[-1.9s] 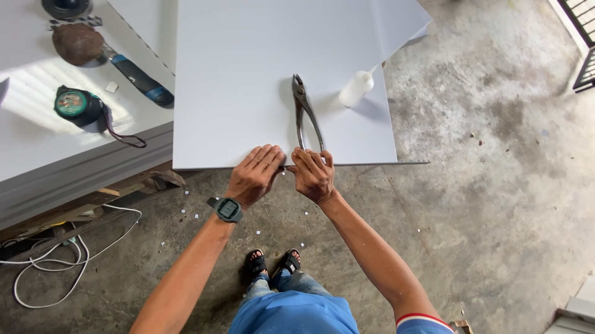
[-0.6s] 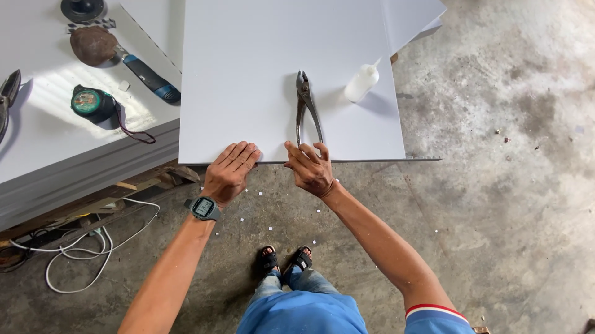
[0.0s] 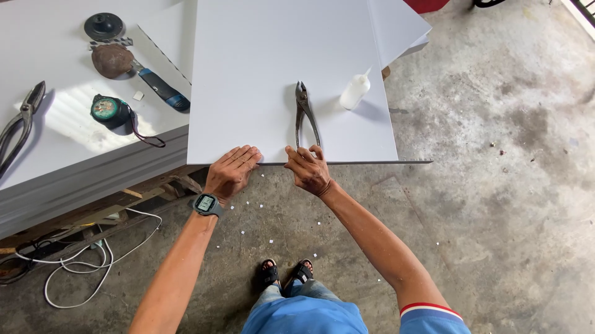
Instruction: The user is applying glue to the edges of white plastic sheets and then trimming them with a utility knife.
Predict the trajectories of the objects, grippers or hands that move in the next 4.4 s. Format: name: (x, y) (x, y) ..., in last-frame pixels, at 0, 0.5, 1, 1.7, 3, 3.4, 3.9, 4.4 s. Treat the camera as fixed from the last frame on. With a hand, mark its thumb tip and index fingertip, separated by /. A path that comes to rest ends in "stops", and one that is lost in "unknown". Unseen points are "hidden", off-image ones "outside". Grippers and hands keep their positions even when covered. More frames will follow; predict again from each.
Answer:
white plastic glue bottle: (355, 92) (355, 92) (355, 92) (355, 92) (366, 75) (416, 93) (404, 92) (396, 96)
left hand: (256, 164)/(260, 156) (247, 162)/(249, 155) (218, 158)/(236, 141) (236, 191)/(225, 156) (394, 146)/(366, 164) (419, 141)/(398, 150) (419, 147)/(405, 157) (408, 159)/(398, 167)
right hand: (288, 164)/(289, 162) (288, 163)/(290, 162) (362, 178)/(369, 140) (410, 190)/(394, 159) (373, 88)/(355, 69) (428, 106)/(406, 83) (418, 101)/(391, 90) (412, 96)/(380, 99)

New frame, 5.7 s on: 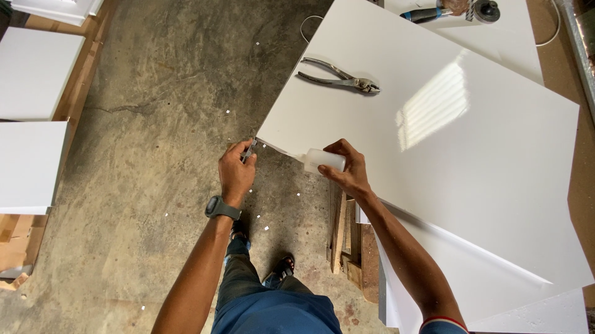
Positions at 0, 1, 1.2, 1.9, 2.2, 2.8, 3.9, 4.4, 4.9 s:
white plastic glue bottle: (324, 162) (313, 158) (310, 158) (310, 159) (334, 164) (394, 142) (372, 118) stops
left hand: (254, 156)/(252, 142) (256, 154)/(253, 138) (255, 155)/(252, 139) (256, 153)/(253, 139) (259, 153)/(256, 140) (261, 153)/(262, 139) (264, 138)/(247, 134) (261, 131)/(251, 135) (256, 118)/(250, 126)
right hand: (319, 166)/(326, 153) (305, 165)/(315, 150) (303, 165)/(312, 149) (304, 165)/(313, 150) (329, 175)/(339, 153) (374, 146)/(403, 135) (367, 154)/(421, 165) (254, 122)/(270, 132) (257, 108)/(269, 109)

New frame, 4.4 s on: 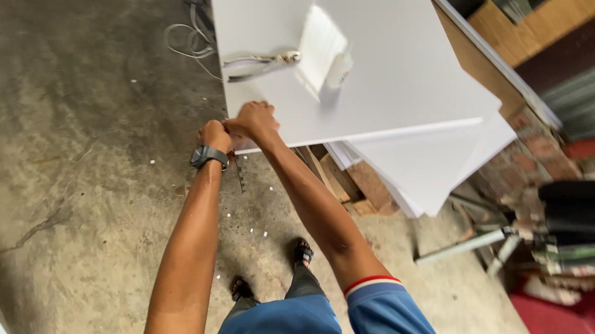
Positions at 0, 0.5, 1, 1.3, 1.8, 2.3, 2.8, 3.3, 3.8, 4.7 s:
left hand: (235, 131)/(226, 140) (225, 120)/(223, 131) (231, 116)/(223, 130) (239, 125)/(228, 133) (237, 134)/(262, 114) (241, 131)/(268, 104) (250, 134)/(273, 104) (253, 133)/(277, 104) (250, 135)/(276, 104) (248, 136)/(275, 106)
right hand: (226, 125)/(244, 127) (220, 111)/(231, 106) (248, 137)/(249, 119) (229, 151)/(256, 126) (239, 137)/(259, 126) (249, 135)/(266, 124) (249, 135)/(268, 120) (252, 140)/(268, 122) stops

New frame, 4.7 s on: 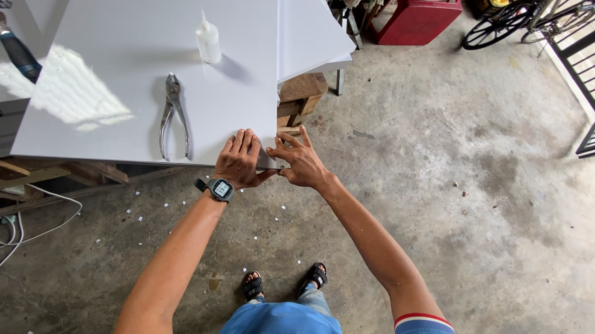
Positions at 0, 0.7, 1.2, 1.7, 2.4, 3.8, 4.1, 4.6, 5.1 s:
blue and black utility knife: (20, 56) (20, 56) (20, 56) (20, 56) (20, 56) (240, 73) (230, 97) (222, 113) (228, 113)
left hand: (277, 172)/(253, 137) (282, 168)/(256, 139) (285, 170)/(255, 139) (282, 168)/(251, 135) (304, 170)/(274, 146) (301, 173)/(273, 154) (275, 171)/(253, 167) (276, 173)/(247, 177) (269, 177)/(246, 183)
right hand: (279, 175)/(267, 152) (287, 173)/(270, 152) (290, 170)/(267, 151) (285, 167)/(269, 145) (53, 85)/(31, 67) (249, 83)/(232, 83) (242, 104)/(225, 108) (225, 109)/(208, 123) (230, 113)/(213, 133)

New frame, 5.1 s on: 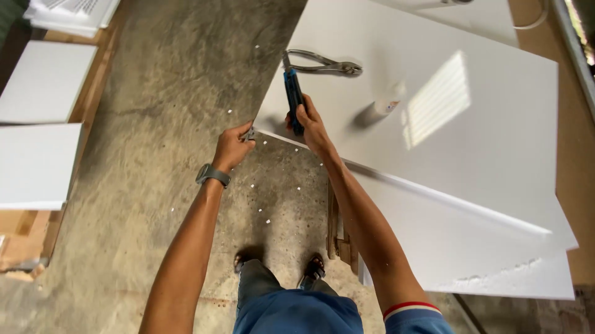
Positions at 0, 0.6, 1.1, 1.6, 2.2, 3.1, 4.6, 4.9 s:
white plastic glue bottle: (389, 100) (389, 100) (389, 100) (389, 100) (409, 114) (313, 198) (298, 187) (299, 186)
blue and black utility knife: (294, 97) (303, 100) (300, 109) (354, 151) (361, 167) stops
left hand: (252, 143)/(250, 121) (259, 141)/(256, 120) (258, 147)/(252, 130) (263, 131)/(255, 144) (271, 139)/(252, 140) (276, 142)/(250, 138) stops
right hand: (299, 104)/(291, 94) (307, 104)/(292, 91) (302, 121)/(302, 101) (361, 160)/(366, 135) (382, 117)/(425, 97) (305, 208)/(315, 188) (291, 192)/(306, 182) (291, 192)/(305, 181)

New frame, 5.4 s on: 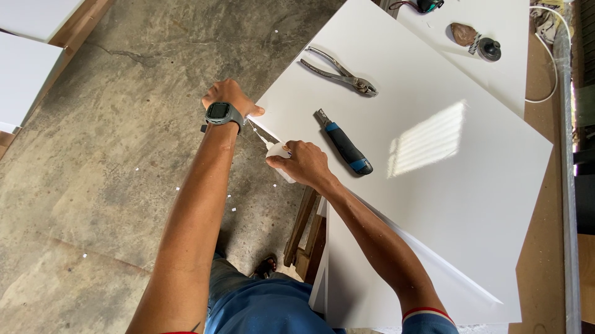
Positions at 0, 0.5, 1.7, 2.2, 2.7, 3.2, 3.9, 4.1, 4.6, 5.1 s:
white plastic glue bottle: (279, 156) (283, 165) (434, 132) (418, 116) stops
left hand: (262, 114)/(236, 103) (261, 113)/(236, 103) (256, 109)/(234, 96) (254, 105)/(233, 96) (254, 102)/(236, 103) (257, 100)/(240, 99) (260, 94)/(240, 85) (259, 94)/(240, 84) (252, 93)/(236, 83) (246, 90)/(232, 82)
right hand: (269, 163)/(284, 157) (273, 176)/(287, 161) (404, 125)/(431, 124) (387, 143)/(436, 140) (343, 189)/(379, 149) (337, 178)/(375, 138) (289, 137)/(292, 110) (286, 133)/(292, 109) (281, 128)/(288, 106) (282, 116)/(272, 90)

